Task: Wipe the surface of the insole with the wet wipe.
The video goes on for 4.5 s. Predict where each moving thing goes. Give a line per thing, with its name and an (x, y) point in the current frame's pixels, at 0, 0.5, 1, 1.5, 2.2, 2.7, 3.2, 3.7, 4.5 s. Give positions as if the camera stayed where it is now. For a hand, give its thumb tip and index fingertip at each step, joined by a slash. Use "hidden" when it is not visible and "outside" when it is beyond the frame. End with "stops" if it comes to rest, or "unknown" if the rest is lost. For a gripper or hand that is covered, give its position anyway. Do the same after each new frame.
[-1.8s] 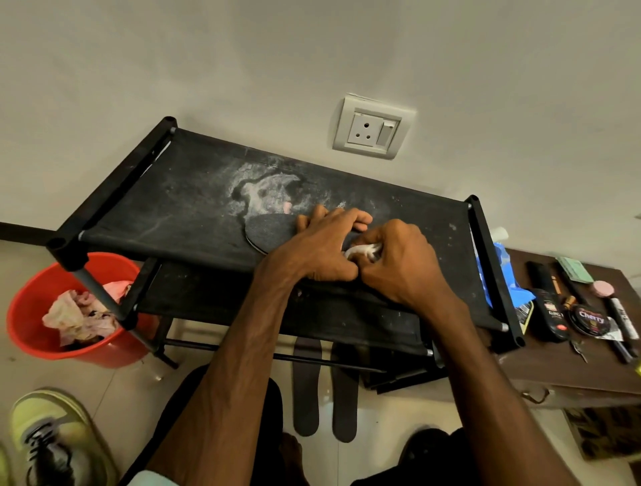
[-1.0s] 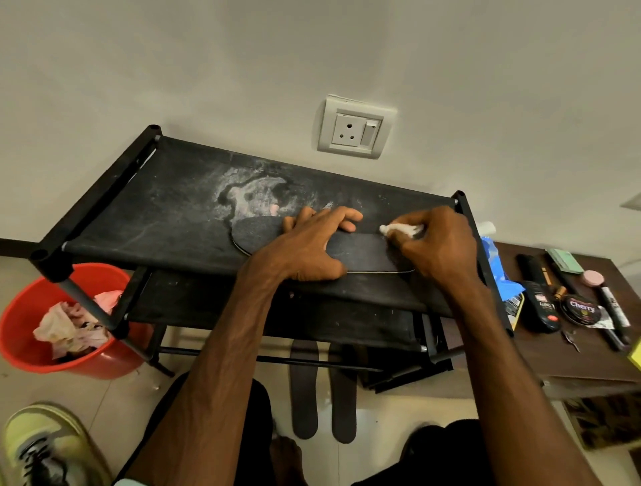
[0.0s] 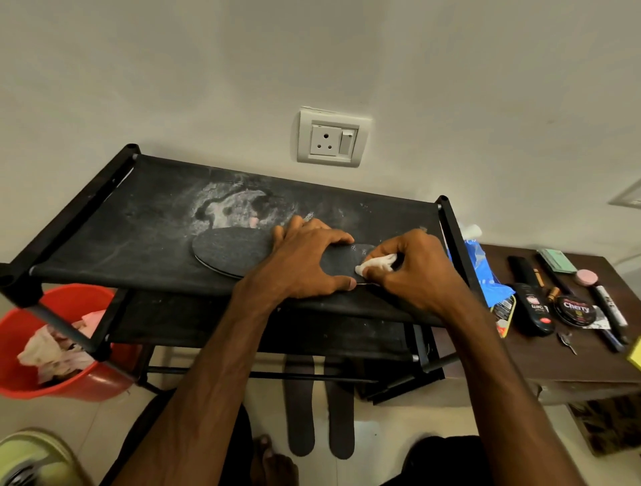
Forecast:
white wet wipe: (377, 264) (370, 256) (365, 238) (368, 256) (388, 244) (388, 259) (386, 267) (391, 259) (395, 261)
right hand: (362, 268)/(366, 267) (358, 261)/(359, 258) (357, 242)/(356, 239) (356, 260)/(356, 255) (382, 247)/(375, 240) (382, 262)/(376, 254) (377, 276)/(369, 268) (379, 264)/(375, 256) (387, 266)/(383, 259)

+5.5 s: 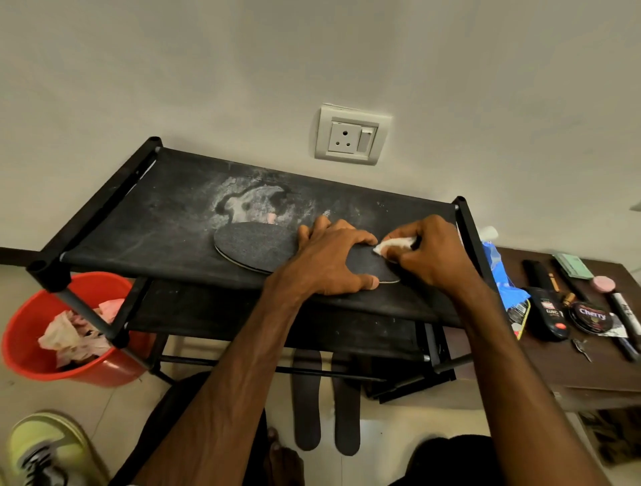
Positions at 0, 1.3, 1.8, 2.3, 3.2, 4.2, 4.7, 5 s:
dark grey insole: (306, 255) (310, 252) (314, 254) (315, 252) (320, 257) (343, 258) stops
white wet wipe: (395, 245) (384, 252) (375, 258) (374, 266) (378, 242) (384, 231) (401, 244) (402, 249)
left hand: (379, 280)/(378, 237) (349, 273)/(346, 222) (328, 273)/(323, 227) (328, 273)/(324, 226) (326, 275)/(321, 229) (352, 274)/(337, 210) (348, 270)/(332, 213) (331, 272)/(320, 220)
right hand: (389, 249)/(380, 242) (373, 254)/(368, 250) (366, 263)/(359, 256) (360, 274)/(357, 265) (370, 248)/(363, 246) (373, 231)/(370, 226) (391, 244)/(387, 238) (393, 249)/(391, 247)

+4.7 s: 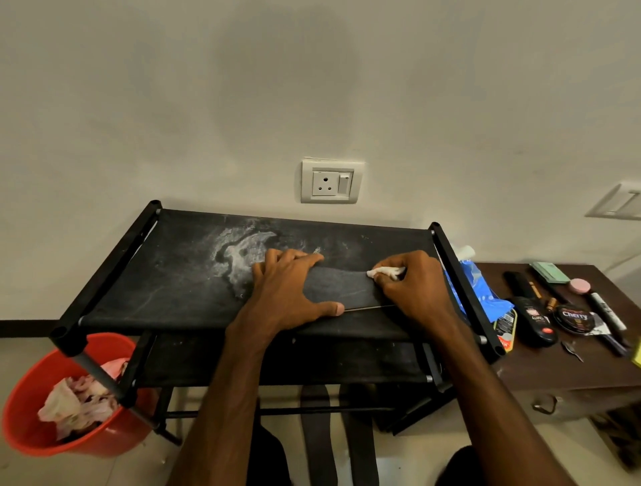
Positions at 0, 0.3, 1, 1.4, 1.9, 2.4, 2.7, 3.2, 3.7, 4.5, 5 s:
white wet wipe: (387, 272) (389, 277) (358, 289) (387, 285) (373, 280) (355, 272) (325, 275) (323, 267) (335, 263) (288, 271) (296, 264)
left hand: (342, 302)/(322, 251) (327, 306)/(311, 259) (327, 306)/(310, 258) (328, 307)/(311, 260) (330, 308)/(312, 261) (321, 308)/(294, 243) (310, 312)/(288, 244) (309, 312)/(287, 249) (311, 310)/(287, 250) (302, 311)/(280, 246) (308, 314)/(263, 228)
right hand: (378, 273)/(374, 268) (381, 277)/(378, 276) (358, 293)/(356, 297) (378, 288)/(377, 284) (366, 283)/(362, 281) (348, 275)/(343, 270) (320, 278)/(318, 286) (322, 272)/(325, 283) (332, 267)/(330, 265) (284, 276)/(276, 276) (292, 267)/(284, 264)

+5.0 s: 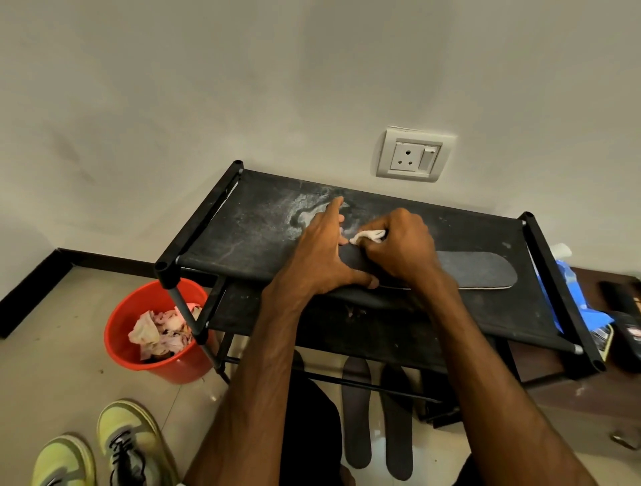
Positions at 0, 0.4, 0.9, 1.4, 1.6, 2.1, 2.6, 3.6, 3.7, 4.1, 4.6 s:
white wet wipe: (369, 236) (356, 254) (450, 248) (461, 262) (447, 266) (449, 270) (428, 269) (443, 262) (466, 256) (437, 266) (430, 252)
left hand: (379, 287)/(341, 196) (375, 284)/(349, 204) (415, 280)/(395, 219) (412, 285)/(403, 239) stops
right hand: (365, 239)/(357, 235) (350, 265)/(337, 262) (441, 254)/(435, 247) (457, 266)/(442, 257) (438, 271)/(426, 261) (442, 273)/(445, 277) (418, 277)/(422, 283) (434, 269)/(441, 279) (457, 262)/(470, 273) (425, 271)/(432, 281) (421, 255)/(424, 264)

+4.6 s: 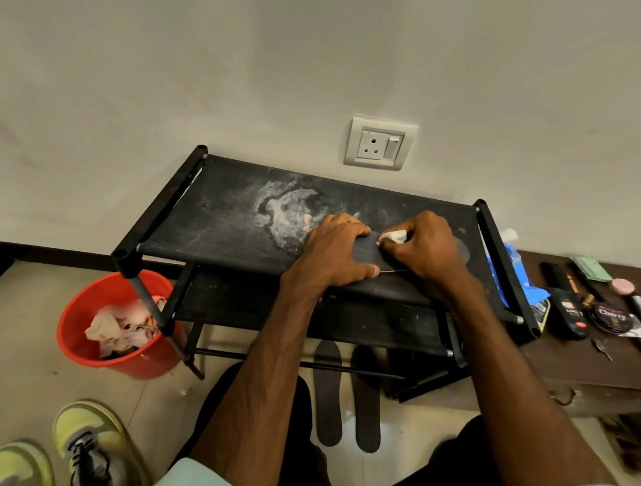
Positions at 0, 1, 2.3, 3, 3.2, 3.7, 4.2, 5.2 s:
dark grey insole: (386, 252) (381, 248) (389, 248) (388, 249) (387, 249) (388, 247) (392, 247) (145, 330)
white wet wipe: (394, 236) (409, 243) (337, 242) (346, 231) (428, 230) (373, 256) (413, 237) (192, 342)
left hand: (378, 270)/(370, 227) (334, 261)/(341, 210) (334, 264)/(338, 215) (335, 264)/(333, 209) (336, 266)/(334, 212) (337, 266)/(336, 211) (327, 262)/(357, 214) (120, 372)/(126, 361)
right hand: (386, 239)/(389, 248) (402, 245)/(394, 239) (335, 249)/(325, 241) (346, 236)/(334, 229) (424, 235)/(415, 230) (364, 260)/(359, 255) (401, 244)/(396, 236) (165, 353)/(160, 340)

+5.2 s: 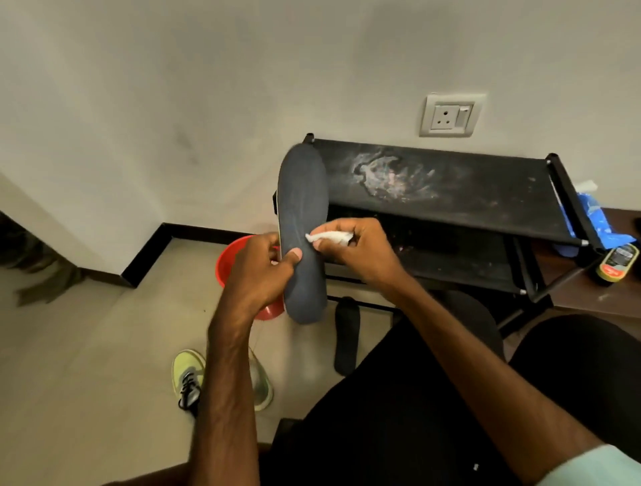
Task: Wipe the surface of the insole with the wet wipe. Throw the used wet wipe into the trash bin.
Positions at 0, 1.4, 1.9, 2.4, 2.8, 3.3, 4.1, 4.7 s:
dark grey insole: (302, 233) (325, 338) (317, 330) (316, 329) (313, 336) stops
white wet wipe: (330, 238) (346, 320) (330, 328) (327, 334) (316, 320) (309, 301) (263, 291) (249, 263)
left hand: (298, 246)/(298, 244) (322, 327)/(309, 329) (319, 328)/(305, 331) (312, 333)/(303, 335) (311, 336)/(308, 340) (295, 304)/(303, 294) (254, 288)/(251, 287) (243, 259)/(235, 261)
right hand: (316, 242)/(313, 235) (346, 316)/(348, 313) (329, 325)/(334, 322) (328, 327)/(334, 328) (317, 320)/(324, 321) (316, 302)/(316, 300) (275, 288)/(277, 288) (263, 291)/(261, 291)

